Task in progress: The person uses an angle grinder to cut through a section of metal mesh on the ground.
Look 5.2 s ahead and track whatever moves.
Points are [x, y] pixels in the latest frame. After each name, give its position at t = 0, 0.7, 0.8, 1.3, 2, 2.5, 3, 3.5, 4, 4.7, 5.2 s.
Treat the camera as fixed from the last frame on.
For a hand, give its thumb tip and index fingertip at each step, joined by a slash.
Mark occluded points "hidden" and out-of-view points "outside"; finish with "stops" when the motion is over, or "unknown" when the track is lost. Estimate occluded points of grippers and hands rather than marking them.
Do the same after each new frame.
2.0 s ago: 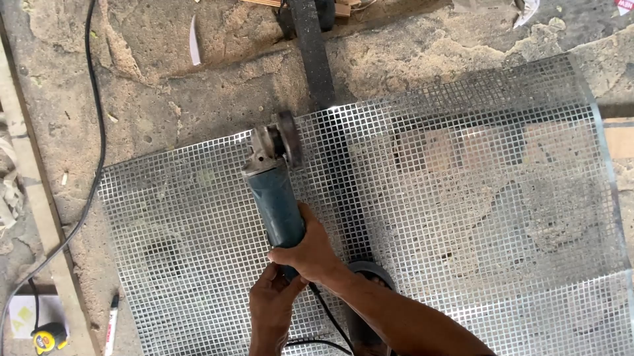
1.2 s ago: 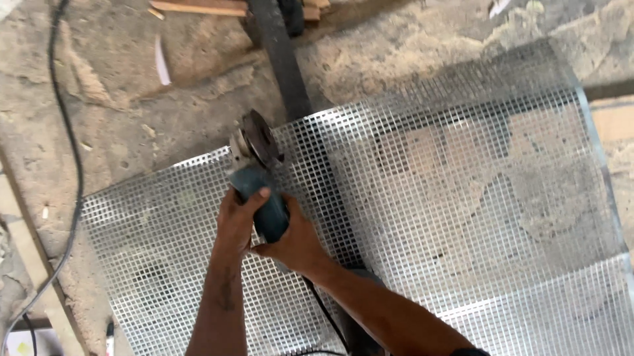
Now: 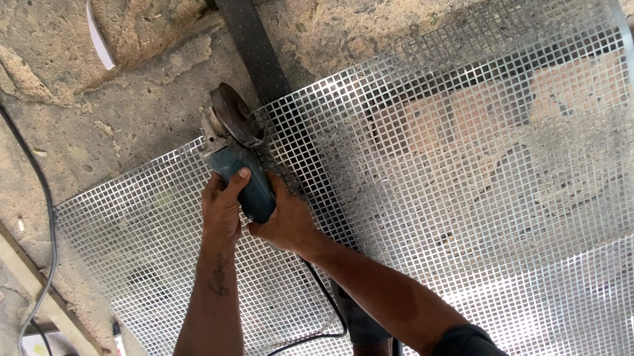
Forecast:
teal corded angle grinder: [241, 163] [242, 162] [242, 162] [242, 162] [243, 162] [243, 162] [242, 162] [243, 164] [247, 171] [254, 186] [264, 206]
left hand: [251, 166]/[237, 154] [253, 166]/[237, 154] [253, 165]/[237, 154] [254, 166]/[238, 154] [258, 164]/[241, 152] [256, 167]/[241, 155] [254, 165]/[242, 156] [256, 164]/[246, 158] [261, 168]/[251, 166] [265, 183]/[259, 187] [276, 204]/[269, 205]
right hand: [247, 223]/[266, 172] [246, 221]/[267, 170] [246, 221]/[267, 170] [247, 222]/[268, 170] [247, 221]/[267, 171] [247, 221]/[267, 170] [247, 223]/[265, 171] [244, 227]/[264, 174] [246, 233]/[267, 180] [253, 252]/[267, 206] [264, 273]/[279, 224]

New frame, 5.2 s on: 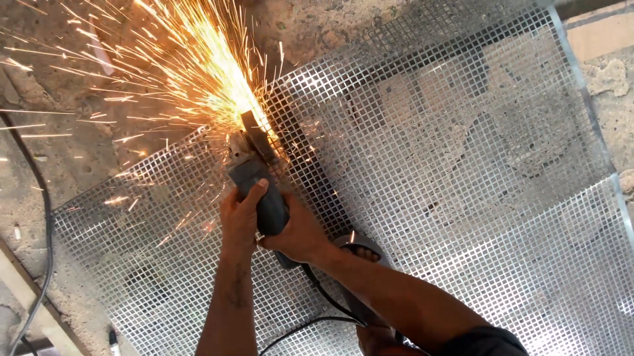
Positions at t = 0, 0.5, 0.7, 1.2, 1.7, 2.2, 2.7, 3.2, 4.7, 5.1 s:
teal corded angle grinder: [258, 183] [225, 207] [120, 241] outside [181, 243] [235, 176] [245, 154] [239, 151] [231, 140] [233, 141]
left hand: [268, 180]/[262, 185] [241, 207]/[224, 205] [148, 234]/[117, 223] outside [179, 251]/[185, 219] [243, 169]/[226, 168] [190, 130]/[195, 124] [189, 144]/[193, 126] [204, 143]/[191, 127] [204, 143]/[187, 121]
right hand: [262, 241]/[272, 201] [233, 281]/[249, 210] [132, 341]/[154, 233] outside/[83, 279] [212, 326]/[224, 240] [247, 250]/[260, 187] [253, 220]/[268, 159] [255, 219]/[265, 159] [238, 199]/[253, 151] [240, 202]/[252, 154]

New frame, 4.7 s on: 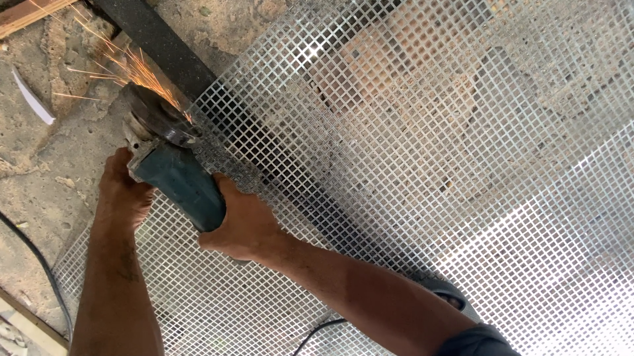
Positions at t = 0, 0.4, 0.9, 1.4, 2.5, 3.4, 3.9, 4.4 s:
teal corded angle grinder: [175, 170] [177, 170] [184, 178] [194, 186] [222, 204] [241, 223] [248, 239] [201, 298]
left hand: [165, 173]/[148, 158] [167, 172]/[143, 152] [170, 170]/[152, 149] [160, 190]/[151, 149] [151, 177]/[150, 146] [148, 179]/[155, 152] [153, 181]/[165, 147] [138, 339]/[175, 298]
right hand: [198, 238]/[211, 173] [201, 241]/[210, 177] [207, 248]/[215, 181] [217, 256]/[223, 190] [243, 273]/[247, 210] [258, 289]/[261, 224] [267, 309]/[273, 235] outside/[234, 294]

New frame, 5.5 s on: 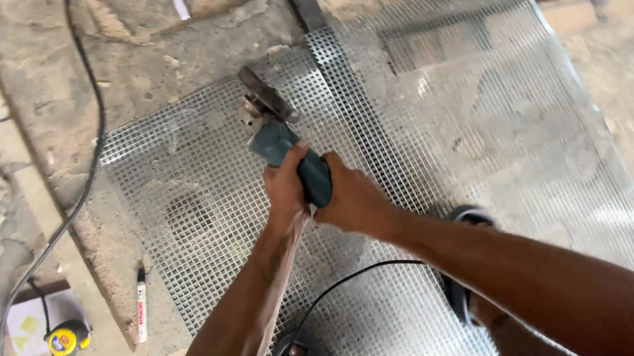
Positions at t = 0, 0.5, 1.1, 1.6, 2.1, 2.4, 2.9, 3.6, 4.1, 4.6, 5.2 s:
teal corded angle grinder: [284, 146] [329, 154] [326, 132] [318, 126] [321, 122] [325, 121] [328, 120] [338, 122] [341, 126] [346, 136] [350, 143]
left hand: [312, 136]/[301, 149] [355, 153]/[332, 155] [337, 132]/[309, 130] [326, 134]/[307, 131] [331, 129]/[312, 127] [337, 127]/[316, 128] [341, 124]/[322, 129] [360, 120]/[333, 130] [365, 123]/[340, 135] [368, 134]/[337, 146] [372, 141]/[342, 151]
right hand: [308, 220]/[320, 167] [340, 218]/[352, 166] [344, 188]/[349, 145] [337, 183]/[341, 141] [337, 179]/[342, 138] [338, 179]/[344, 139] [331, 180]/[340, 140] [346, 180]/[351, 139] [349, 186]/[355, 145] [354, 194]/[359, 152] [361, 203]/[364, 161]

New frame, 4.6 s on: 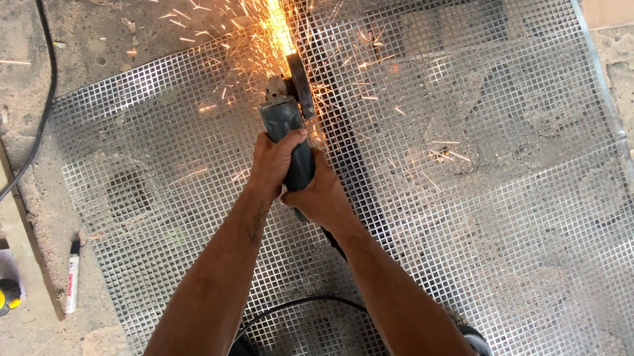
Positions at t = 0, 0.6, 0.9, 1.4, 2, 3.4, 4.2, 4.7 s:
teal corded angle grinder: [289, 129] [293, 138] [295, 144] [299, 157] [293, 180] [288, 165] [294, 158] [296, 160]
left hand: [311, 129]/[288, 138] [314, 138]/[293, 145] [315, 144]/[293, 150] [320, 157]/[297, 164] [313, 179]/[287, 178] [299, 171]/[286, 168] [308, 162]/[290, 164] [320, 161]/[296, 167]
right hand: [284, 198]/[307, 149] [290, 209]/[311, 160] [290, 214]/[312, 164] [296, 227]/[319, 176] [292, 253]/[314, 195] [291, 233]/[317, 181] [286, 229]/[314, 179] [288, 231]/[313, 180]

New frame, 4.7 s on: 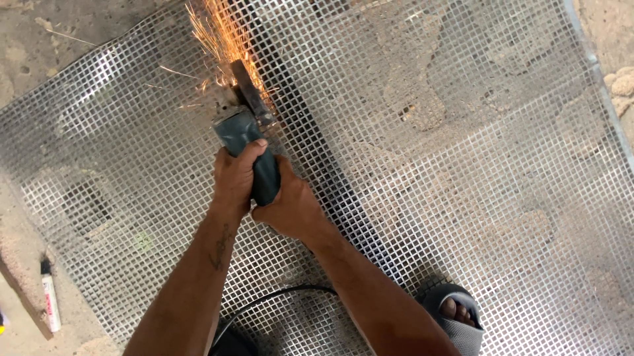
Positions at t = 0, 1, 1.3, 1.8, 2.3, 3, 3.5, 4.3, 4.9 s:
teal corded angle grinder: [248, 137] [259, 150] [264, 155] [274, 175] [281, 207] [220, 186] [234, 212] outside [612, 241]
left hand: [272, 135]/[253, 146] [283, 147]/[271, 158] [290, 152]/[275, 161] [300, 172]/[281, 181] [296, 213]/[277, 194] [242, 206]/[225, 173] [261, 230]/[229, 202] outside outside
right hand: [251, 213]/[271, 156] [265, 228]/[283, 170] [269, 234]/[287, 175] [280, 254]/[298, 195] [287, 289]/[304, 217] [225, 270]/[257, 223] [251, 297]/[261, 236] outside/[629, 278] [589, 310]/[578, 269]

